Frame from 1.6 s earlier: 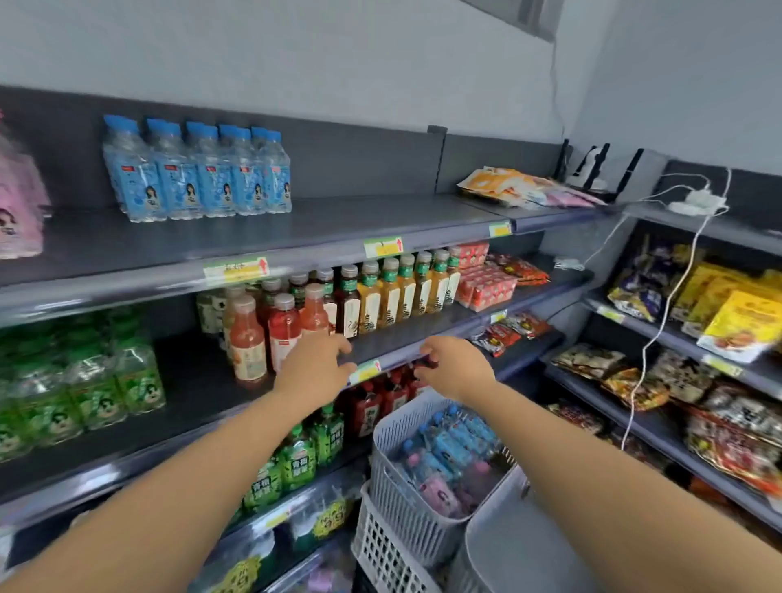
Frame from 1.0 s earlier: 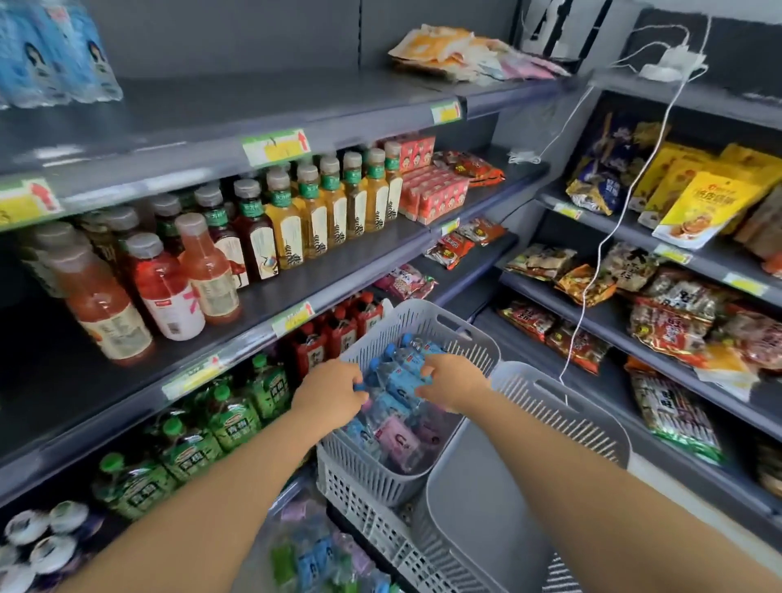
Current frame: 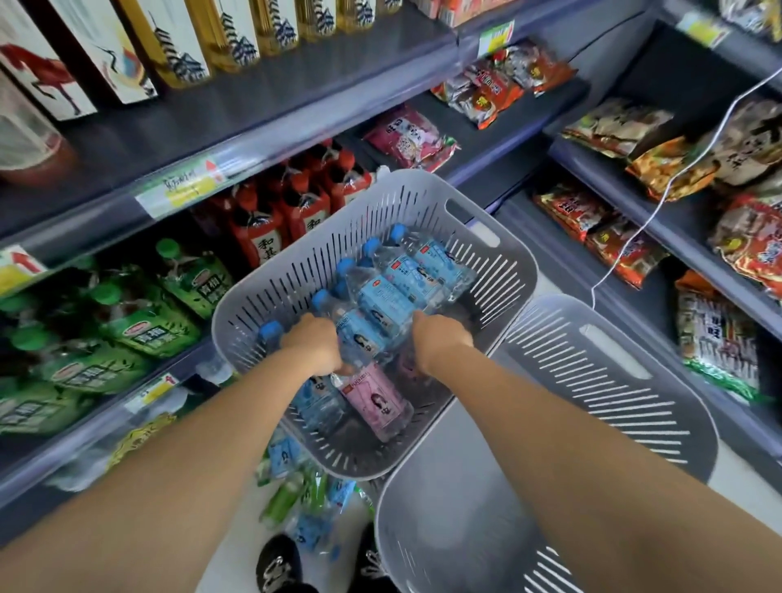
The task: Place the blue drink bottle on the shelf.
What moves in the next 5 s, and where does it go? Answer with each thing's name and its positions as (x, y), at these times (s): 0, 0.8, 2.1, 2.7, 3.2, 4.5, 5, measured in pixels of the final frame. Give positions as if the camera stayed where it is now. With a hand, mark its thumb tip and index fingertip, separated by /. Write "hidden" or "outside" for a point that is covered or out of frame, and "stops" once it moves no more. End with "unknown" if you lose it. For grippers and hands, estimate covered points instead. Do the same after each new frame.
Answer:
pink drink bottle: (373, 397) (328, 356) hidden hidden hidden hidden hidden
pink drink bottle: (412, 361) (385, 315) hidden hidden hidden hidden hidden
left hand: (354, 373)/(331, 344) (330, 267)/(329, 289) unknown
right hand: (435, 352)/(424, 316) (377, 291)/(383, 272) unknown

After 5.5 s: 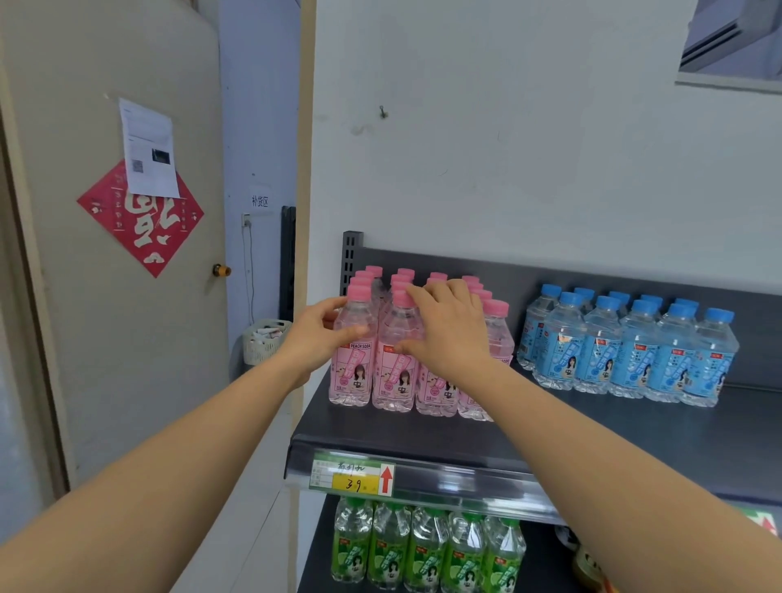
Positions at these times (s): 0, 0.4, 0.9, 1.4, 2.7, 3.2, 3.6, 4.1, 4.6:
pink drink bottle: (354, 350) (354, 348) (355, 348) (366, 337) hidden hidden hidden hidden hidden
left hand: (367, 328)/(351, 298) (372, 368)/(351, 327) (370, 371)/(352, 335) (424, 379)/(400, 329) outside outside outside outside outside
right hand: (389, 339)/(408, 284) (427, 352)/(466, 287) (435, 366)/(485, 295) (514, 407)/(543, 344) outside outside outside outside outside

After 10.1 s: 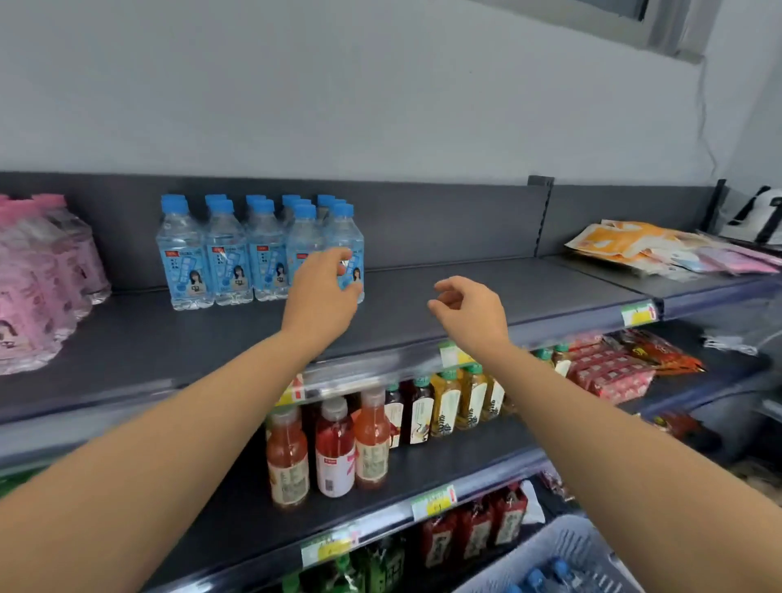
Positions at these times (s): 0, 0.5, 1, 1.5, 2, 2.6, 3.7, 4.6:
blue drink bottle: hidden outside outside outside outside outside (346, 440) (153, 290)
blue drink bottle: hidden outside outside outside outside (583, 592) (429, 398) (269, 278)
left hand: (359, 281)/(351, 252) (473, 464)/(471, 450) outside/(517, 586) outside outside (551, 570)/(550, 568) (371, 410)/(359, 371) (178, 261)/(132, 238)
right hand: (432, 300)/(435, 287) (567, 484)/(561, 474) outside outside outside (571, 583)/(571, 568) (423, 397)/(438, 359) (251, 274)/(289, 262)

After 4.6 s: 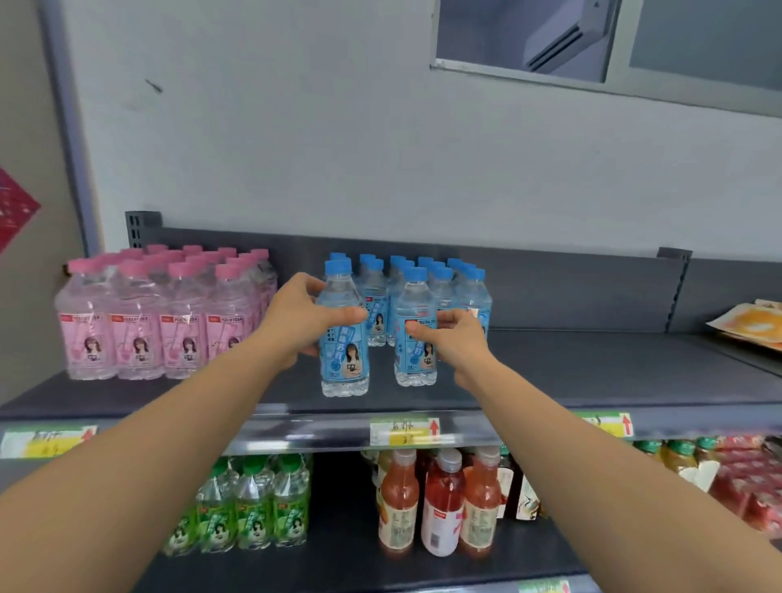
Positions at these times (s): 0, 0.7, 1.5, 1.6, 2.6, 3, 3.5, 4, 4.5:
blue drink bottle: (343, 330) (340, 324) (355, 322) (360, 317) (373, 314) (373, 314) (374, 314) (376, 308) (376, 308)
blue drink bottle: (415, 329) (403, 319) (405, 315) stops
left hand: (366, 310)/(333, 290) (361, 308)/(334, 287) (377, 310)/(349, 288) (383, 307)/(353, 285) (381, 326)/(361, 310) (375, 329)/(364, 315) (383, 324)/(361, 304) (558, 419)/(542, 379) outside
right hand: (406, 325)/(431, 317) (394, 313)/(413, 314) (409, 318)/(426, 311) (411, 321)/(426, 314) (414, 322)/(424, 320) (433, 321)/(461, 307) (447, 327)/(463, 308) (582, 419)/(580, 411) outside

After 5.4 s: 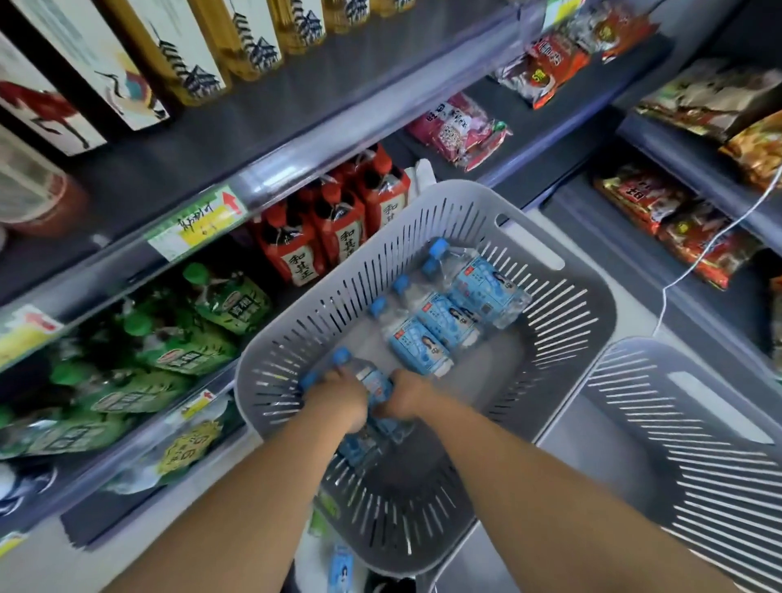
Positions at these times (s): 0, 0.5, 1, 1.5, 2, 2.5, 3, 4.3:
blue drink bottle: (352, 438) (372, 440) (375, 439) (330, 402) hidden hidden hidden hidden
blue drink bottle: (376, 394) (406, 415) (415, 415) (379, 360) hidden hidden hidden hidden
left hand: (342, 423)/(330, 358) (360, 391)/(341, 366) (381, 386)/(363, 379) (344, 311)/(321, 313) outside unknown
right hand: (369, 415)/(392, 389) (378, 414)/(409, 392) (393, 411)/(414, 382) (337, 334)/(362, 298) (49, 93)/(181, 102) unknown

